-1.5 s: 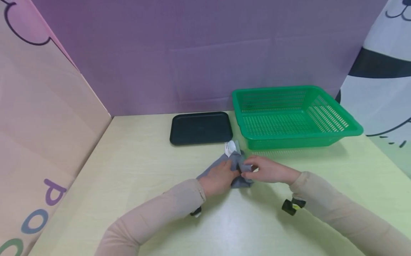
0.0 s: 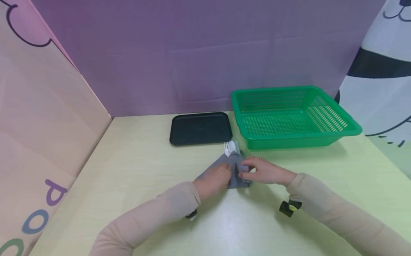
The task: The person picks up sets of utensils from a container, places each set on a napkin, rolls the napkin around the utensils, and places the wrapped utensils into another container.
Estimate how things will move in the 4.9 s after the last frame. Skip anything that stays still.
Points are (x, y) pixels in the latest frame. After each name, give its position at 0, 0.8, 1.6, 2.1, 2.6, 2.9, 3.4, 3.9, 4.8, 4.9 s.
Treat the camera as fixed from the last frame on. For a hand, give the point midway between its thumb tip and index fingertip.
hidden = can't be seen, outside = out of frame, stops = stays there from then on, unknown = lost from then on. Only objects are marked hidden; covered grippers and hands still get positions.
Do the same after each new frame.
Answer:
right hand: (245, 175) (244, 174) (241, 175) (239, 176) (238, 178) stops

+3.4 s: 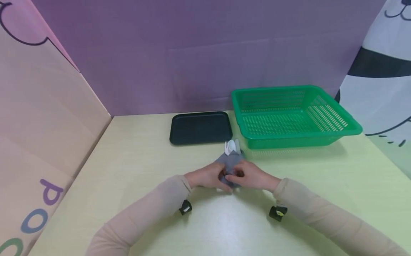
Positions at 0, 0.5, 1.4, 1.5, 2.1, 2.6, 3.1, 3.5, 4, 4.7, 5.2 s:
left hand: (230, 184) (225, 180) (224, 180) (225, 179) (228, 182) (229, 184) (229, 184) (229, 184) (229, 184) (225, 175) (206, 168)
right hand: (234, 179) (235, 179) (237, 178) (237, 178) (236, 178) (247, 182) (249, 183) (247, 179) (233, 176) stops

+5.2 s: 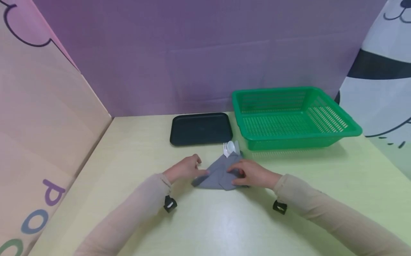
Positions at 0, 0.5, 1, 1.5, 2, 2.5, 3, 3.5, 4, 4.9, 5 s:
gray cloth napkin: (223, 173) (223, 173) (223, 173) (224, 172) (225, 172) (230, 170) (233, 171) (234, 171) (236, 172) (240, 173) (241, 173)
left hand: (206, 169) (206, 177) (205, 176) (210, 171) (215, 168) (227, 165) (233, 165) (235, 165) (238, 167) (244, 166) (244, 166)

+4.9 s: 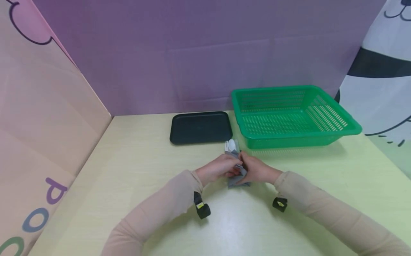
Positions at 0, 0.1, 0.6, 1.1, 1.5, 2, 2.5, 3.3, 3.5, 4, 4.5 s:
left hand: (244, 165) (244, 165) (245, 165) (245, 166) (246, 166) (241, 170) (240, 173) (241, 176) stops
right hand: (237, 173) (237, 173) (237, 174) (236, 172) (239, 171) (244, 171) (246, 171) (255, 175) (255, 176) (256, 177) (252, 174)

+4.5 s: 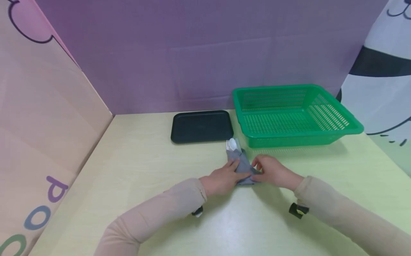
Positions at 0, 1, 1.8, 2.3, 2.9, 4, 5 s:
gray cloth napkin: (242, 169) (240, 168) (239, 168) (237, 169) (235, 167) (231, 155) (231, 154)
white plastic cutlery set: (232, 145) (232, 145) (232, 144) (232, 144) (230, 139) (222, 126) (223, 125)
left hand: (244, 177) (240, 167) (236, 168) (238, 169) (237, 162) (231, 148) (231, 147)
right hand: (252, 173) (248, 175) (248, 176) (246, 178) (245, 178) (244, 161) (244, 159)

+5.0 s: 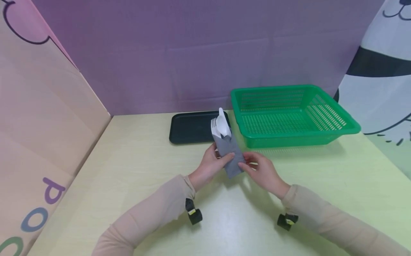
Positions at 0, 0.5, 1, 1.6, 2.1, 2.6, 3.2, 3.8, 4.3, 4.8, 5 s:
gray cloth napkin: (229, 154) (230, 153) (231, 151) (233, 146) (234, 143) (233, 143) (230, 141) (232, 142) (233, 141) (236, 143) (236, 144)
white plastic cutlery set: (221, 125) (223, 124) (226, 122) (230, 116) (231, 113) (229, 111) (224, 111) (228, 110) (228, 109) (232, 112) (233, 112)
left hand: (230, 147) (230, 147) (231, 146) (235, 146) (236, 152) (236, 152) (233, 151) (235, 152) stops

